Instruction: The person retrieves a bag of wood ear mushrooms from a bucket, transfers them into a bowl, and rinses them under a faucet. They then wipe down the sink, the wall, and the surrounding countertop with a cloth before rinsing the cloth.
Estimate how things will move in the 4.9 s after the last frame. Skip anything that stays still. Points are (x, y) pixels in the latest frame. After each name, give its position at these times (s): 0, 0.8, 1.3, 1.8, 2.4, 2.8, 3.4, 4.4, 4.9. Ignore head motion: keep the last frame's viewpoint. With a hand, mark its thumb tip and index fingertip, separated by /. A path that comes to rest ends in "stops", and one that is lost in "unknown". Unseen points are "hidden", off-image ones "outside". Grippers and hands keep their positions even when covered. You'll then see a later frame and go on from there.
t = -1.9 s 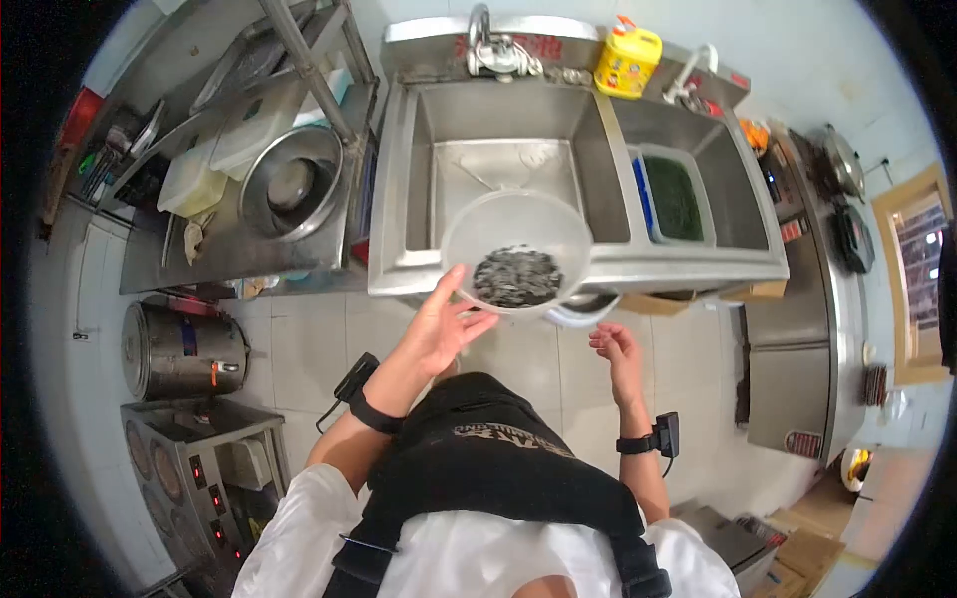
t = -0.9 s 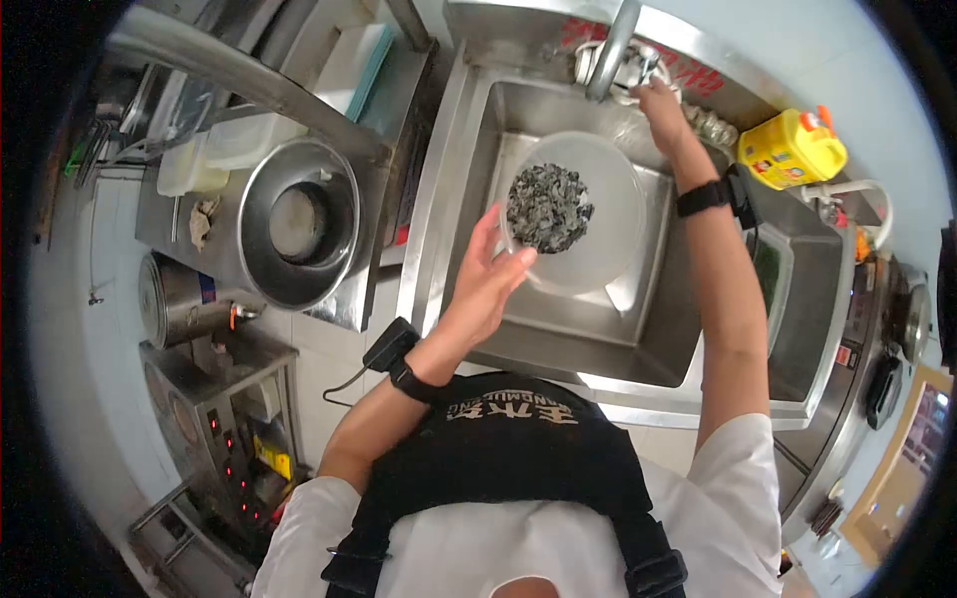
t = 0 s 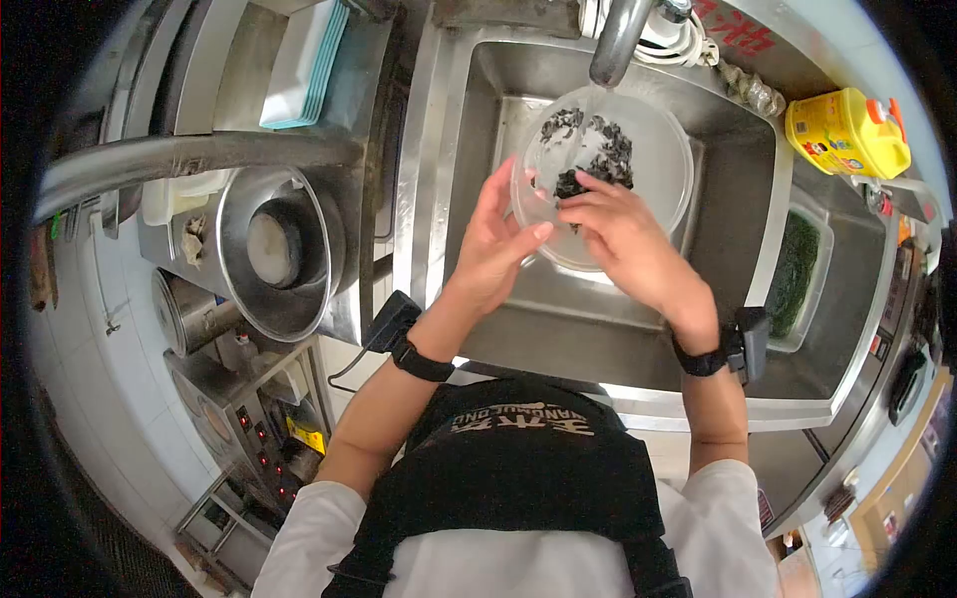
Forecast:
translucent plastic bowl: (603, 176) (604, 176) (600, 173) (586, 167) (573, 196) (591, 205) (565, 213) (578, 231) (612, 164)
wood ear mushrooms: (592, 155) (569, 191) (572, 177) (541, 181) (520, 189) (546, 201) (519, 210) (552, 238) (592, 187)
left hand: (547, 228)/(518, 163) (551, 243)/(514, 157) (544, 235)/(512, 159) (546, 222)/(507, 143) (552, 224)/(520, 155) (584, 230)/(559, 158) (522, 234)/(500, 179) (513, 268)/(511, 227) (472, 280)/(477, 232)
right hand: (590, 234)/(571, 214) (599, 180)/(592, 139) (572, 222)/(543, 180) (527, 191)/(531, 153) (509, 197)/(504, 165) (553, 203)/(535, 175) (494, 225)/(506, 180) (595, 226)/(573, 209) (650, 227)/(649, 193)

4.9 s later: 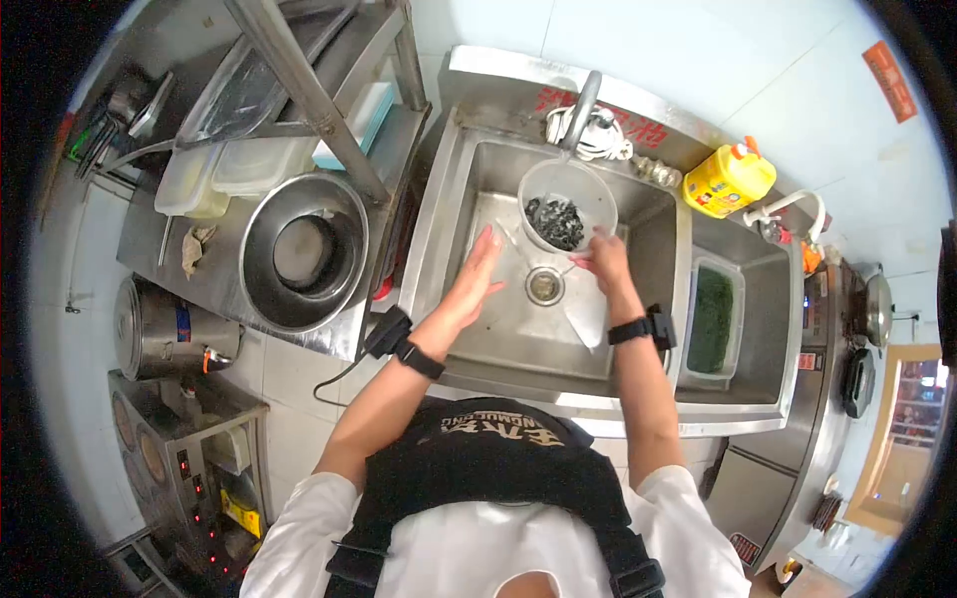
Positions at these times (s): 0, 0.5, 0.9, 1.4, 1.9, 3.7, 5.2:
translucent plastic bowl: (567, 208) (554, 207) (545, 212) (554, 233) (554, 212) (536, 203) (529, 252)
wood ear mushrooms: (555, 223) (543, 220) (535, 226) (546, 243) (546, 221) (537, 213) (528, 252)
left hand: (498, 241)/(493, 232) (414, 374)/(423, 368) (462, 306)/(460, 279) (526, 252)/(500, 222) (526, 230)/(504, 211) (452, 347)/(462, 335) (458, 363)/(468, 358)
right hand: (592, 241)/(589, 227) (578, 235)/(573, 234) (575, 251)/(575, 227) (578, 220)/(596, 194) (584, 176)/(602, 187) (529, 249)/(538, 233) (530, 282)/(526, 273)

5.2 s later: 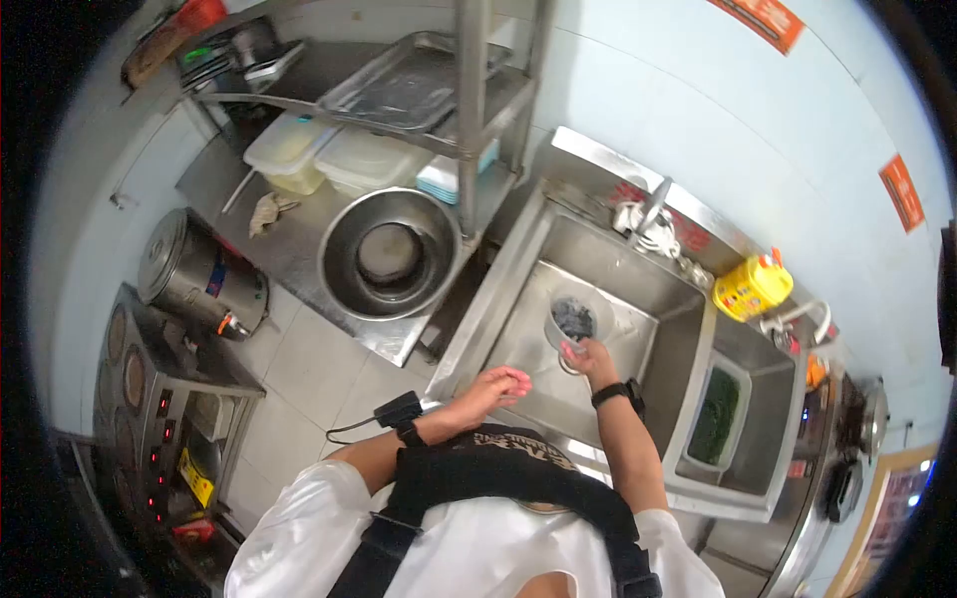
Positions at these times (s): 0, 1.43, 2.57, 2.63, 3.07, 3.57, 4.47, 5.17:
translucent plastic bowl: (574, 320) (581, 323) (582, 317) (580, 317) (584, 315) (585, 310) (603, 291) (610, 297)
wood ear mushrooms: (573, 320) (581, 321) (581, 319) (580, 319) (584, 316) (583, 311) (600, 293) (600, 299)
left hand: (518, 380)/(525, 379) (518, 386)/(525, 384) (517, 385)/(523, 384) (517, 385)/(522, 384) (516, 383)/(522, 382) (541, 332)/(544, 329) (578, 297)/(576, 288) (582, 300)/(581, 290)
right hand: (569, 346)/(566, 338) (568, 346)/(572, 346) (586, 331)/(584, 326) (581, 331)/(580, 326) (587, 331)/(586, 327) (593, 336)/(588, 336) (638, 291)/(648, 282) (599, 302)/(595, 296)

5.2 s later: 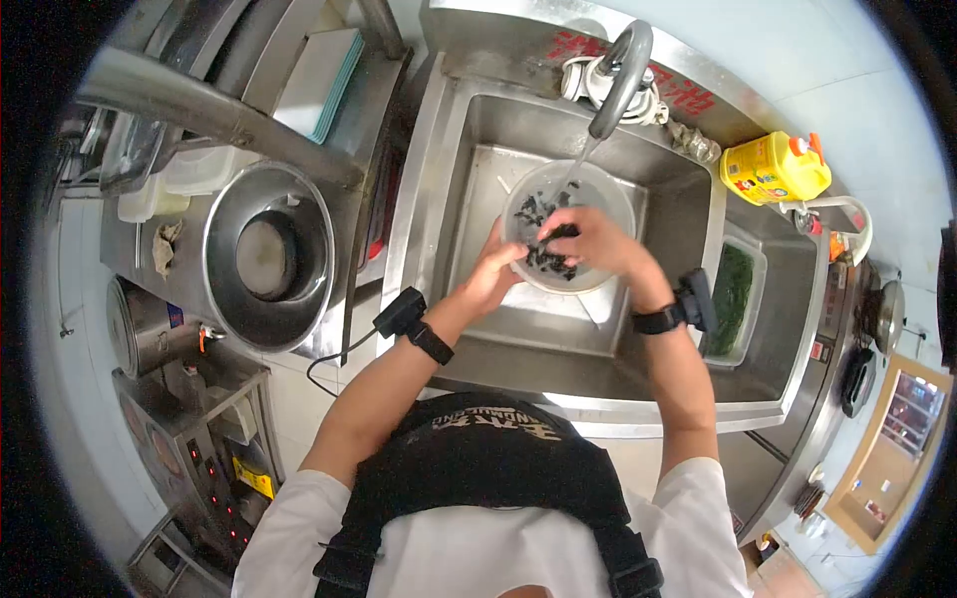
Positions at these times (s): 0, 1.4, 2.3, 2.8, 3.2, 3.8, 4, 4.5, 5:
translucent plastic bowl: (568, 227) (561, 220) (555, 224) (547, 235) (544, 233) (536, 287) (499, 347) (334, 535) (268, 551)
wood ear mushrooms: (553, 236) (550, 227) (550, 224) (540, 234) (538, 232) (526, 288) (491, 349) (332, 535) (267, 550)
left hand: (522, 250)/(524, 217) (521, 247)/(522, 214) (513, 252)/(514, 220) (509, 261)/(509, 230) (506, 258)/(507, 231) (477, 319)/(499, 289) (437, 391)/(451, 346) (335, 559)/(323, 504) (280, 569)/(267, 544)
right hand: (551, 248)/(543, 236) (588, 205)/(574, 205) (619, 82)/(630, 65) (618, 91)/(621, 70) (630, 99)/(627, 78) (648, 247)/(629, 240) (619, 281)/(626, 256) (390, 518)/(385, 471) (284, 537)/(272, 524)

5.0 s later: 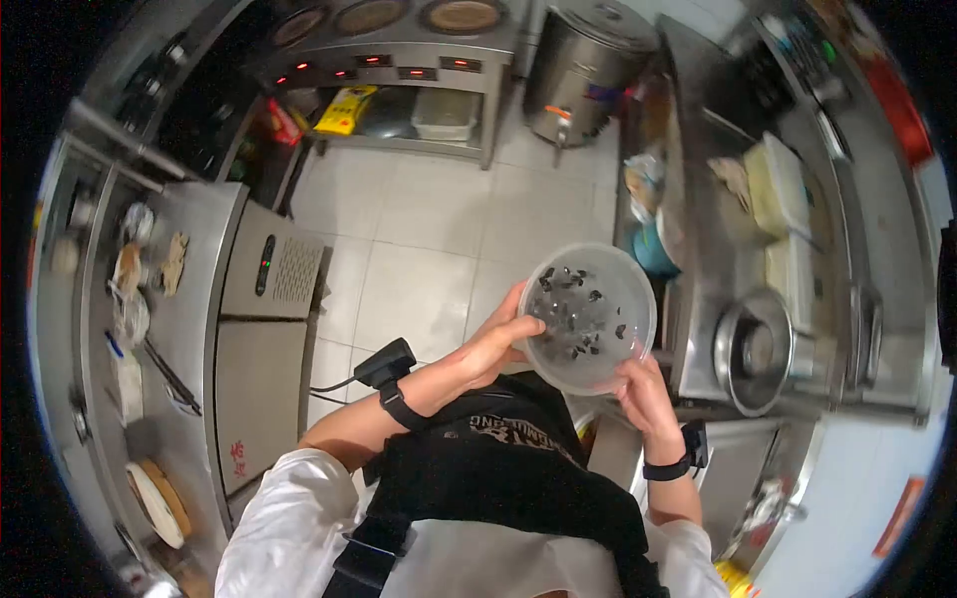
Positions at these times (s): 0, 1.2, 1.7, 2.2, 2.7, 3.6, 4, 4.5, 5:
translucent plastic bowl: (588, 318) (417, 121) (444, 104) (456, 114) (446, 110) hidden hidden hidden hidden
wood ear mushrooms: (579, 311) (414, 124) (442, 102) (456, 112) (446, 110) hidden hidden hidden hidden
large khaki cloth: (173, 262) (173, 262) (173, 262) (173, 262) (173, 262) (173, 262) (173, 262) (191, 314) (173, 321)
left hand: (538, 324)/(541, 280) (389, 218)/(411, 222) (401, 212)/(425, 210) (405, 212)/(427, 209) (404, 213)/(427, 211) (388, 335)/(393, 333) (357, 391)/(363, 387) (197, 387)/(202, 384) (153, 386)/(160, 380)
right hand: (618, 365)/(612, 331) (435, 129)/(433, 126) (453, 115)/(452, 117) (462, 122)/(458, 124) (448, 124)/(452, 123) (365, 159)/(366, 163) (213, 242)/(213, 245) (191, 312)/(187, 308) (156, 318)/(154, 317)

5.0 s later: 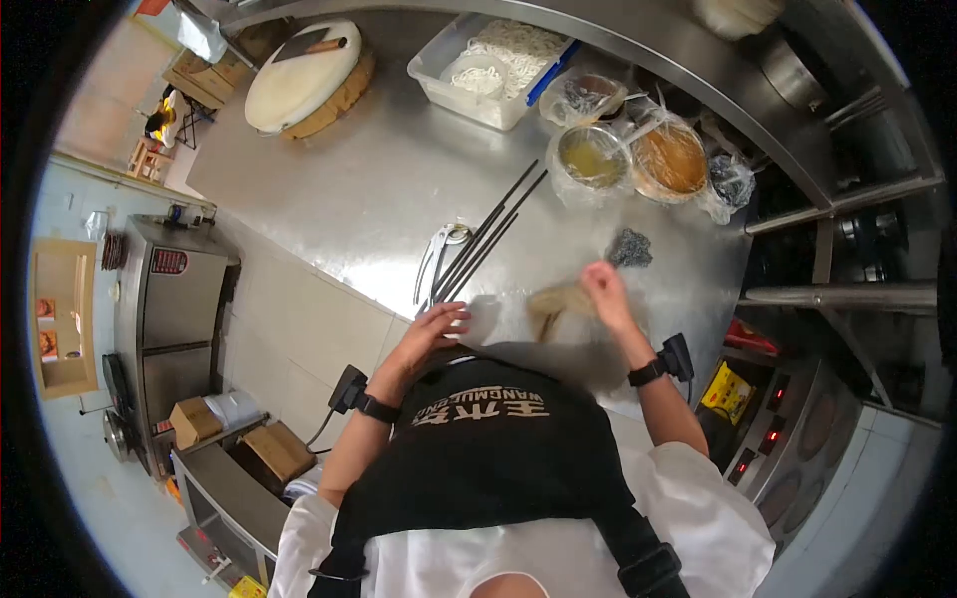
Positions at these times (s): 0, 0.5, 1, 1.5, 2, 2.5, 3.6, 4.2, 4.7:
large khaki cloth: (559, 305) (528, 342) (389, 471) outside outside outside outside outside hidden
small beige rag: hidden hidden outside outside outside outside outside outside (223, 573)
left hand: (455, 315)/(468, 308) (424, 361)/(431, 354) (364, 496)/(369, 476) outside outside outside outside outside outside
right hand: (571, 284)/(575, 271) (522, 354)/(518, 336) (361, 487)/(358, 480) outside outside outside outside outside (225, 575)/(225, 570)

